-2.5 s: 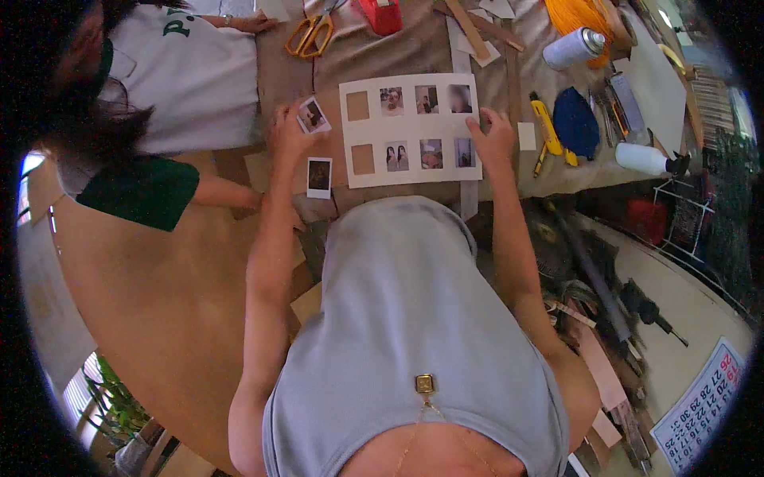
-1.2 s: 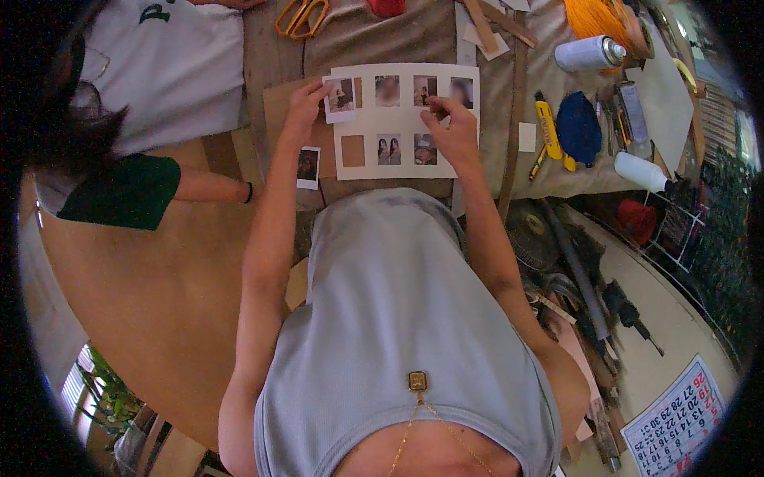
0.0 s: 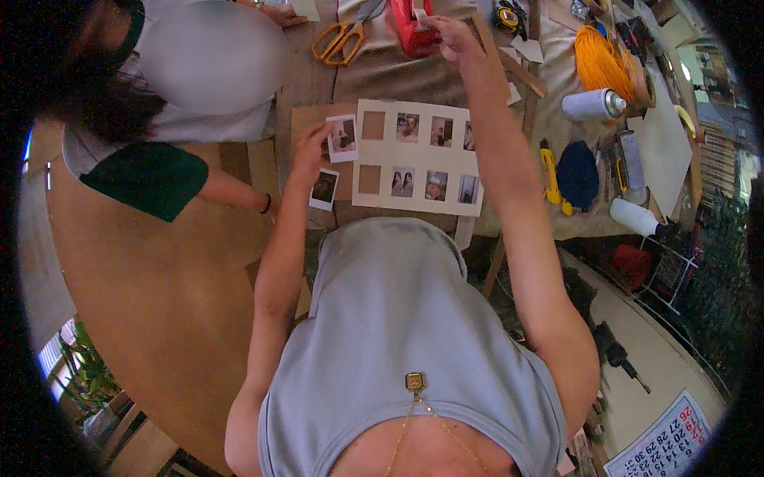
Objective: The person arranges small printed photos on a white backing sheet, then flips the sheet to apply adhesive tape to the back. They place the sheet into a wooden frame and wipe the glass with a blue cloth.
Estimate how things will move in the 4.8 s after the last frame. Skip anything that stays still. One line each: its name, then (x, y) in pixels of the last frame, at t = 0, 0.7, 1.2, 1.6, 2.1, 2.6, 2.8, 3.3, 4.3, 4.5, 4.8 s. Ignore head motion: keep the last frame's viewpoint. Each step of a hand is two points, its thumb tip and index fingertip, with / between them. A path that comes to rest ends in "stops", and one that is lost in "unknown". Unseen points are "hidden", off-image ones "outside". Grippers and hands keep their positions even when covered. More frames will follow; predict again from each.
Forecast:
white photo mat sheet with cut-out windows: (419, 156) (419, 156) (419, 156) (419, 156) (419, 156) (419, 156) (419, 156) (432, 165) (435, 172) stops
small instant photo of a woman in a black dress: (343, 137) (331, 137) (329, 126) (329, 123) (331, 123) (355, 137) (359, 137) (365, 139) (381, 135) stops
piece of masking tape: (421, 17) (403, 77) (405, 91) (407, 87) (404, 88) (406, 87) (416, 87) (492, 97) stops
left hand: (328, 123)/(331, 124) (315, 127)/(320, 128) (312, 117)/(316, 116) (313, 114)/(317, 113) (314, 113)/(318, 112) (341, 123)/(350, 125) (344, 124)/(355, 126) (347, 125)/(359, 128) (373, 123)/(380, 117) (373, 124)/(380, 120) (370, 127)/(377, 126)
right hand: (423, 15)/(421, 18) (412, 100)/(409, 74) (420, 115)/(405, 87) (419, 117)/(407, 85) (420, 117)/(403, 87) (421, 119)/(408, 86) (431, 119)/(423, 84) (474, 118)/(494, 94) (480, 120)/(492, 100) stops

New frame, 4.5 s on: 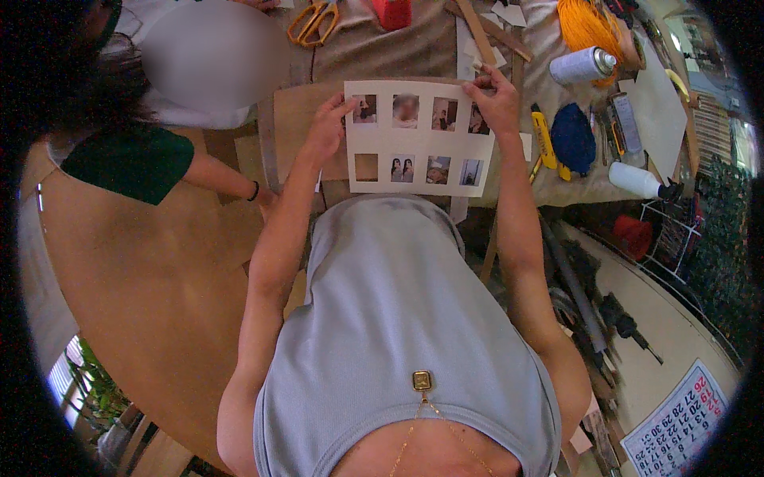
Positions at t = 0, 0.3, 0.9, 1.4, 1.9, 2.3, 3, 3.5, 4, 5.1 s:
white photo mat sheet with cut-out windows: (423, 141) (422, 143) (422, 144) (423, 145) (423, 145) (423, 145) (423, 145) (423, 145) (423, 145) (435, 132)
small instant photo of a woman in a black dress: (364, 110) (366, 113) (369, 114) (370, 116) (370, 116) (369, 115) (371, 116) (371, 116) (371, 116) (386, 74)
piece of masking tape: (480, 67) (477, 67) (356, 65) (356, 70) (359, 70) (358, 70) (360, 71) (361, 72) (361, 72) hidden
left hand: (355, 98)/(362, 94) (352, 101)/(360, 100) (353, 104)/(361, 105) (353, 106)/(363, 111) (353, 106)/(363, 110) (353, 107)/(363, 110) (354, 107)/(362, 111) (354, 106)/(364, 109) (353, 105)/(364, 110) (352, 108)/(359, 85)
right hand: (465, 85)/(477, 66) (463, 86)/(476, 67) (375, 94)/(358, 64) (373, 97)/(357, 69) (375, 96)/(359, 68) (375, 96)/(361, 70) (374, 95)/(361, 71) (375, 96)/(361, 71) (374, 96)/(362, 72) (411, 34)/outside

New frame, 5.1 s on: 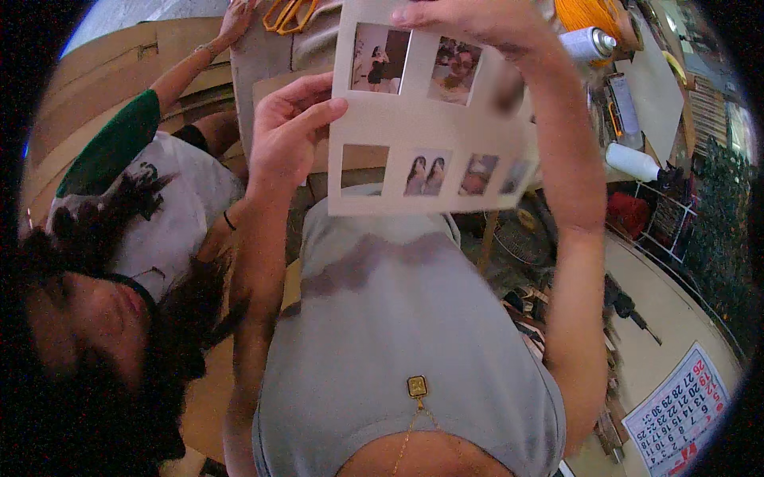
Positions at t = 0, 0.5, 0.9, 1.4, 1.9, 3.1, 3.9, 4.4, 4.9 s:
white photo mat sheet with cut-out windows: (437, 124) (483, 174) (480, 189) (491, 192) (481, 198) (448, 112) (424, 46) (385, 73) (405, 55)
small instant photo of a woman in a black dress: (378, 60) (409, 86) (410, 103) (417, 108) (405, 113) (397, 45) (397, 30) (376, 67) (363, 93)
piece of masking tape: hidden hidden hidden hidden hidden hidden outside (445, 44) (420, 119)
left hand: (342, 99)/(348, 73) (319, 174)/(339, 107) (318, 187)/(338, 123) (330, 192)/(345, 126) (324, 198)/(337, 131) (320, 104)/(334, 61) (287, 33)/(354, 112) (332, 69)/(334, 114) (333, 71)/(327, 97)
right hand: (407, 16)/outside (449, 36)/outside (452, 67)/outside (478, 67)/outside (455, 87)/outside outside (456, 23)/outside (441, 67)/(424, 7) (428, 123)/(384, 92)

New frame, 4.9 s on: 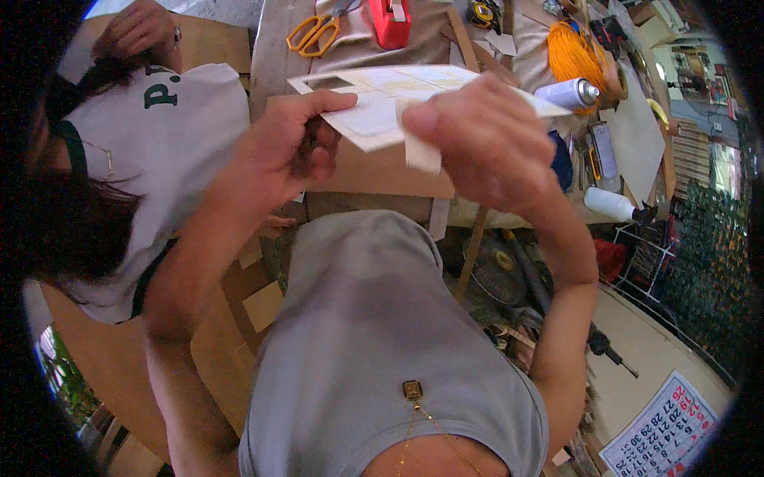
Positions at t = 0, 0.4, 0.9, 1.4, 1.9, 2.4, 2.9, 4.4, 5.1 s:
white photo mat sheet with cut-out windows: (412, 93) (392, 120) (390, 122) stops
small instant photo of a woman in a black dress: (374, 119) (366, 163) (357, 164) stops
piece of masking tape: (419, 143) (375, 199) (356, 192) (353, 189) (351, 182) (399, 167) (376, 193) (366, 193) (371, 185)
left hand: (348, 98)/(339, 119) (354, 144)/(353, 150) (348, 158)/(338, 163) (346, 157)/(325, 151) (349, 179)/(347, 153) (355, 181)/(349, 152) (357, 185)/(349, 155) stops
right hand: (424, 148)/(397, 118) (389, 199)/(371, 193) (375, 197)/(355, 182) (373, 194)/(353, 179) (372, 192)/(355, 177) (396, 167)/(400, 165) (373, 197)/(408, 179) (366, 192)/(408, 181) (365, 189)/(384, 171)

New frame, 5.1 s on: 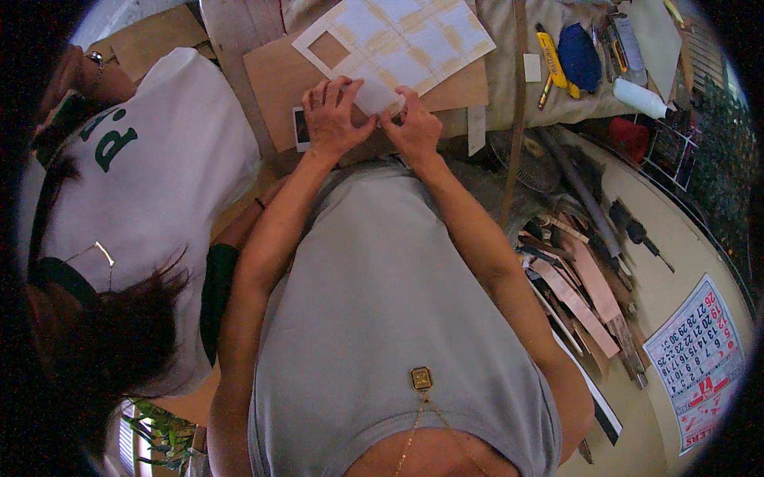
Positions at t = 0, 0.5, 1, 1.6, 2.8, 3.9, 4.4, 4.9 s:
piece of masking tape: hidden hidden hidden outside (349, 69) (362, 65) hidden hidden
right hand: (386, 113)/(402, 89) (394, 101)/(409, 80) (390, 109)/(394, 87) outside (358, 72)/(362, 64) (369, 63)/(381, 43) outside outside

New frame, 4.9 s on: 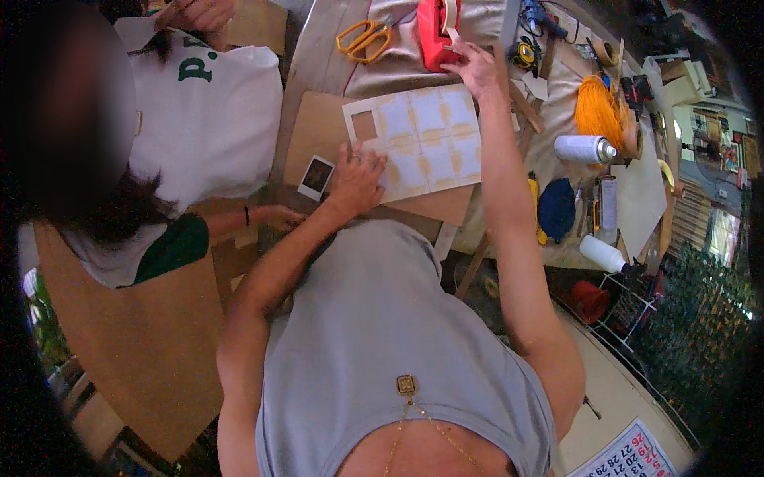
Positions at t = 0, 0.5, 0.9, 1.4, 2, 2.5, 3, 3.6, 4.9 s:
piece of masking tape: (452, 37) (458, 75) (398, 167) (373, 184) (374, 190) (366, 184) (364, 181) hidden (364, 161)
left hand: (378, 186)/(381, 154) (373, 179)/(385, 154) (364, 183)/(377, 143) (358, 178)/(357, 165) (361, 173)/(355, 167) (363, 176)/(357, 170) (361, 175)/(354, 170) (358, 173)/(348, 157) (354, 163)/(357, 157)
right hand: (458, 40)/(454, 41) (447, 81)/(454, 79) (398, 169)/(399, 162) (374, 185)/(399, 142) (374, 195)/(377, 186) (374, 192)/(369, 184) (372, 191)/(368, 187) (364, 195)/(362, 184) (364, 166)/(373, 166)

